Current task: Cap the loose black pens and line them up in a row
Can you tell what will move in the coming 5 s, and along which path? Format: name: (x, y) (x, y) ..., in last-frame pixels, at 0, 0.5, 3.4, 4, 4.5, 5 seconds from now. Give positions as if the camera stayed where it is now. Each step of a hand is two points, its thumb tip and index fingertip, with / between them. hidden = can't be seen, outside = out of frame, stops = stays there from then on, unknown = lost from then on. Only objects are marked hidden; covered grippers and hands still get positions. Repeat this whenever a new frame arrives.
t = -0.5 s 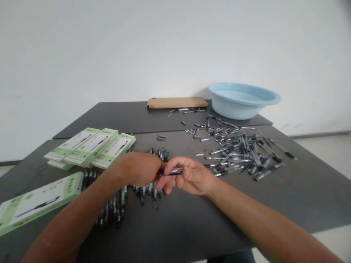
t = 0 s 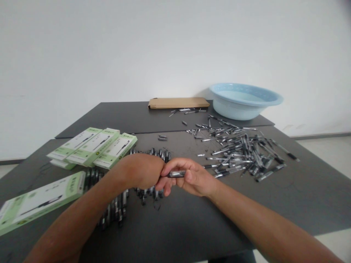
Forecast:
black gel pen: (167, 175) (163, 164) (166, 167) (165, 165) (168, 164) (157, 161)
clear pen cap with black clip: (178, 174) (176, 162) (175, 167) (181, 162) (184, 161) (197, 147)
right hand: (189, 175)/(164, 175) (182, 172)/(170, 154) (172, 174)/(169, 166) (175, 167)/(173, 164) (178, 166)/(177, 165) (196, 149)/(197, 149)

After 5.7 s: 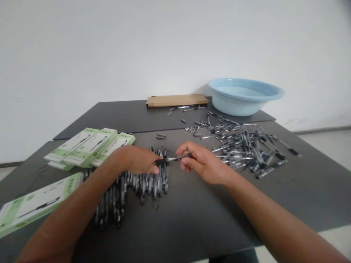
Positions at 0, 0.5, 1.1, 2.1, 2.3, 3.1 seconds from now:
black gel pen: (160, 161) (164, 163) (163, 164) (160, 164) (151, 172) hidden
clear pen cap with black clip: (184, 156) (179, 160) (177, 162) hidden hidden hidden
left hand: (156, 171)/(159, 167) (160, 173)/(164, 165) (157, 172)/(161, 164) (159, 174)/(162, 150) (156, 174)/(160, 150) (155, 167)/(154, 144)
right hand: (183, 161)/(179, 157) (175, 165)/(175, 164) (174, 169)/(171, 165) (172, 160)/(169, 158) (162, 158)/(158, 158) (205, 136)/(200, 131)

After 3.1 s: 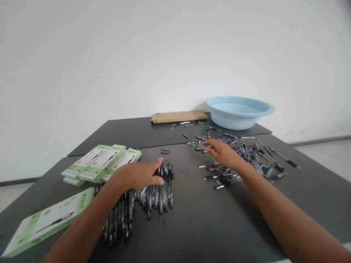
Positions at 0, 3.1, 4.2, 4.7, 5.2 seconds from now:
right hand: (207, 150)/(202, 145) (191, 162)/(188, 159) (258, 146)/(255, 145) (255, 149)/(253, 144) (256, 147)/(251, 145)

